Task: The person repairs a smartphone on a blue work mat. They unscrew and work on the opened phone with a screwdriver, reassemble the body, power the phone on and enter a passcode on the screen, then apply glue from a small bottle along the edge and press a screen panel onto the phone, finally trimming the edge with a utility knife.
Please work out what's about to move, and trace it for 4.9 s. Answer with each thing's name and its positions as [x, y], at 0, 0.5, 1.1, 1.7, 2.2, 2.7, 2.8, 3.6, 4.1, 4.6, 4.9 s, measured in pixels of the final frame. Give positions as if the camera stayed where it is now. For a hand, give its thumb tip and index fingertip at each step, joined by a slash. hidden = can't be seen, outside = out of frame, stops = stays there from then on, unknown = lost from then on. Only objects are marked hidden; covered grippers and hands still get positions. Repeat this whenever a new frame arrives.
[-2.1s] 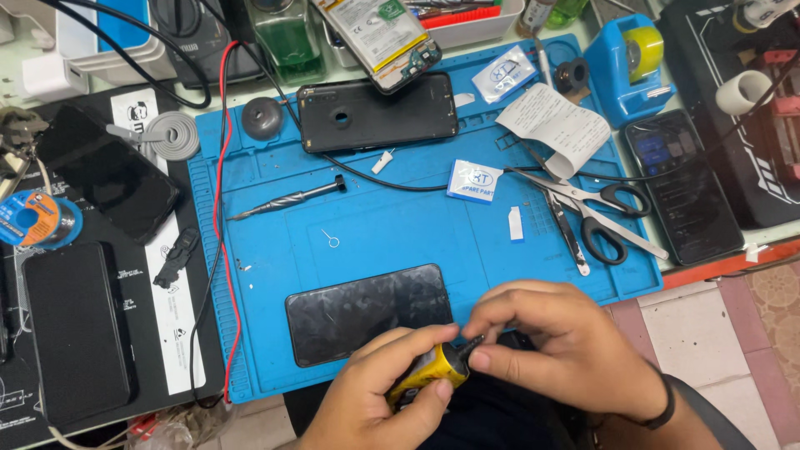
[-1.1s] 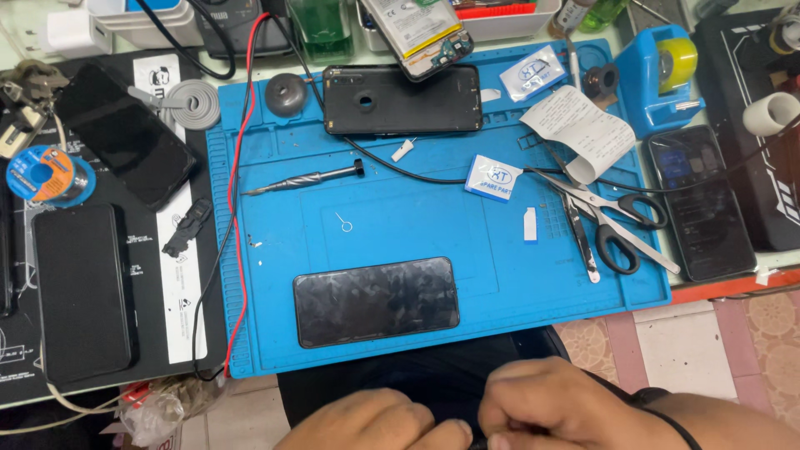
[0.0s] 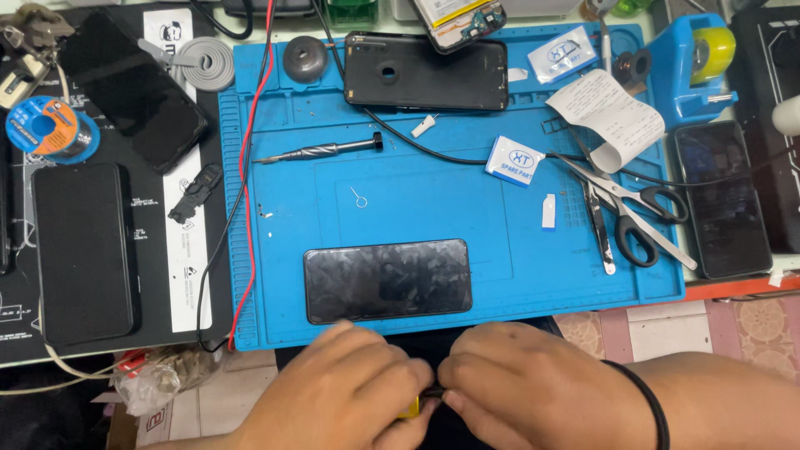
yellow glue tube: [411, 405] [403, 375] [406, 392] [381, 416] [404, 387] [409, 373] [410, 370] [397, 379] stops
metal tweezers with black grip: [598, 229] [598, 229] [598, 229] [598, 229] [597, 202] [600, 280] [546, 331] [450, 351] stops
small black glue cap: [434, 391] hidden hidden [421, 397] [444, 365] [444, 347] [442, 343] hidden hidden hidden hidden
left hand: [426, 411]/[420, 382] [430, 382]/[409, 386] [425, 396]/[406, 409] [419, 425]/[401, 394] [447, 404]/[441, 362] [447, 388]/[443, 344] [450, 384]/[441, 340] [431, 378]/[416, 356] [433, 371]/[420, 357] [432, 363]/[421, 349] [432, 358]/[421, 344]
right hand: [458, 409]/[453, 385] [457, 386]/[457, 390] [449, 404]/[453, 400] [474, 372]/[474, 365] [593, 216]/[609, 205] [608, 291]/[594, 273] [551, 343]/[535, 325] [454, 365]/[450, 347] [455, 368]/[451, 354] [453, 360]/[455, 343] [446, 353]/[453, 340]

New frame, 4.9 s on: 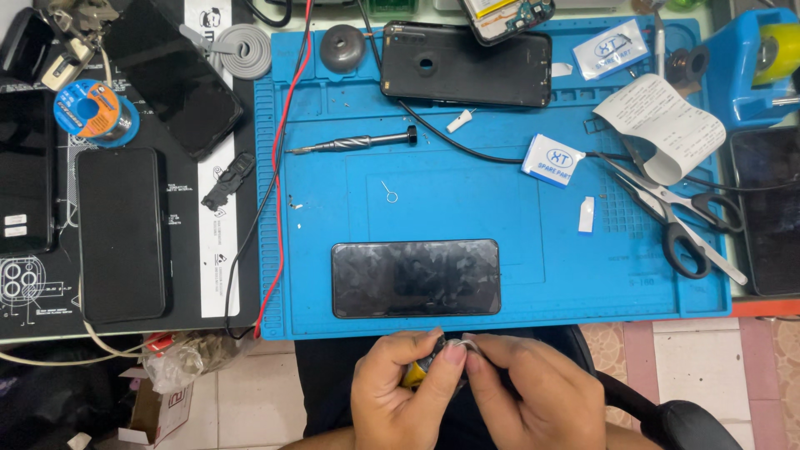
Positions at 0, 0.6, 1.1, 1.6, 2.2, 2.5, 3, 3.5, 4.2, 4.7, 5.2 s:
yellow glue tube: [418, 371] [418, 360] [420, 353] [416, 351] [424, 352] [428, 352] [429, 353] [442, 369] [459, 388] [474, 406] [376, 342]
metal tweezers with black grip: [474, 347] [472, 339] [478, 338] [485, 341] [476, 329] [485, 337] [489, 337] [558, 325] [538, 349] [554, 382] [666, 282]
small black glue cap: hidden hidden hidden hidden hidden hidden hidden [471, 340] [497, 381] [514, 409] hidden
left hand: [452, 355]/[442, 341] [451, 337]/[434, 327] [450, 328]/[432, 322] [444, 330]/[433, 313] [454, 327]/[436, 314] [459, 325]/[441, 312] [457, 325]/[441, 318] [486, 354]/[459, 337] [497, 394]/[494, 370] [505, 403]/[500, 401] [427, 357]/[401, 300]
right hand: [468, 352]/[476, 339] [461, 335]/[470, 322] [459, 322]/[466, 315] [460, 319]/[472, 311] [467, 323]/[475, 318] [468, 323]/[477, 316] [470, 316]/[479, 302] [528, 328]/[527, 298] [514, 373]/[527, 367] [544, 406]/[550, 408] [625, 280]/[637, 276]

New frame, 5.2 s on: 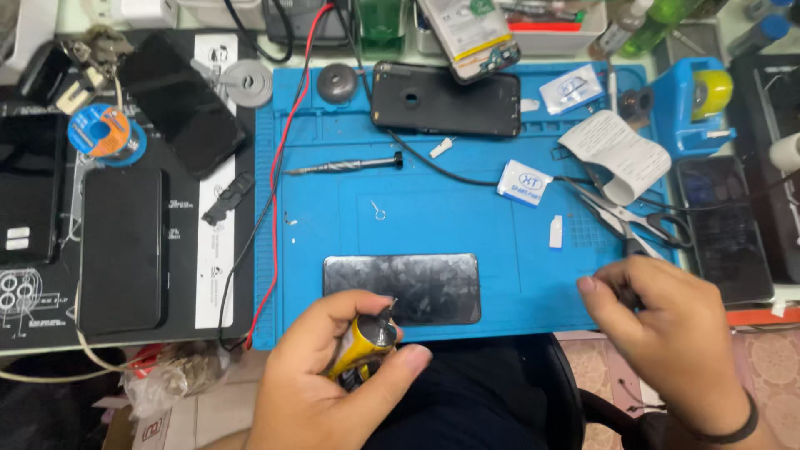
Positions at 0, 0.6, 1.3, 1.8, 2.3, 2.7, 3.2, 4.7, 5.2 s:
yellow glue tube: [359, 350] [407, 333] [378, 349] [281, 391] hidden hidden hidden [527, 320] [639, 261]
metal tweezers with black grip: [628, 294] [624, 261] [556, 232] stops
black smartphone with smudged loose screen: [402, 289] [402, 289] [402, 289] [402, 289] [402, 289] [402, 289] [402, 289] [402, 289] [420, 286]
left hand: [407, 364]/[383, 310] [390, 351]/[376, 294] [357, 362]/[336, 306] [313, 399]/[303, 334] [324, 410]/[335, 362] [359, 383]/[353, 338] [412, 369]/[405, 318] [498, 371]/[449, 317] [446, 345]/[445, 263]
right hand: [592, 292]/[602, 288] [590, 274]/[592, 234] [617, 295]/[609, 276] [342, 372]/[339, 335] [212, 396]/[203, 375] [363, 366]/[362, 352] [438, 305]/[438, 285] [555, 319]/[527, 278] [726, 266]/[610, 253]

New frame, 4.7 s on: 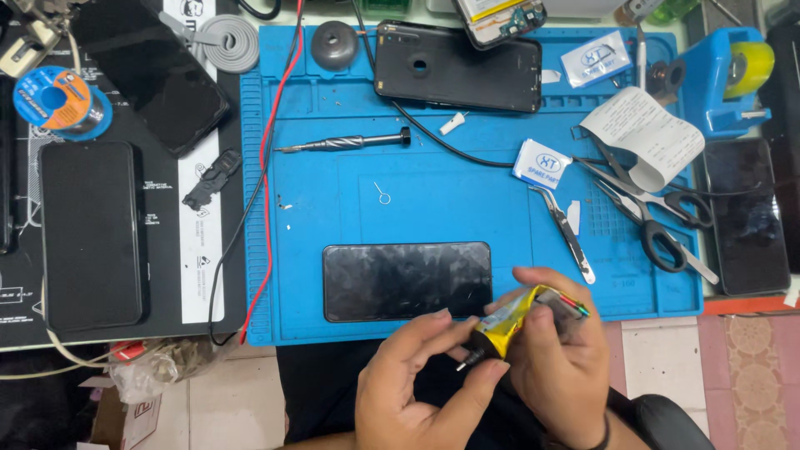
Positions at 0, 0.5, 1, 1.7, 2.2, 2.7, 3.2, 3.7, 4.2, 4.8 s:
yellow glue tube: [525, 318] [646, 255] [552, 252] hidden hidden hidden hidden [526, 263] stops
black smartphone with smudged loose screen: [408, 281] [410, 280] [427, 261] [407, 271] [401, 284] [416, 280] [418, 288] [425, 288] [428, 289] [441, 298]
left hand: [491, 369]/[441, 312] [437, 342]/[437, 257] [431, 315]/[426, 201] [438, 333]/[375, 208] [436, 339]/[376, 219] [449, 323]/[392, 218] [450, 328]/[388, 220] [452, 326]/[397, 223] [454, 325]/[395, 225] [460, 335]/[399, 229]
right hand: [554, 316]/[524, 269] [737, 261]/[614, 244] [532, 263]/[551, 223] [428, 386]/[373, 208] [399, 397]/[319, 247] [426, 397]/[339, 239] [434, 406]/[337, 245] [445, 397]/[354, 240] [445, 403]/[360, 243] [458, 400]/[376, 255]

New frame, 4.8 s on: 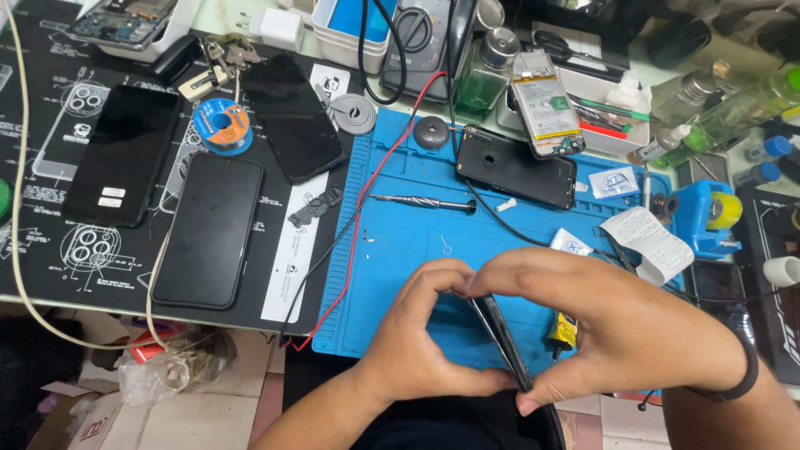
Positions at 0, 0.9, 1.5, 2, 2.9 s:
black smartphone with smudged loose screen: [502, 340] [508, 330] [507, 319] [495, 328] [505, 318]
left hand: [502, 381]/[468, 280] [506, 375]/[482, 266] [491, 365]/[490, 247] [472, 376]/[464, 249] [500, 368]/[484, 245]
right hand: [525, 418]/[471, 292] [533, 400]/[489, 287] [516, 387]/[498, 272] [513, 397]/[498, 302] [519, 394]/[513, 247]

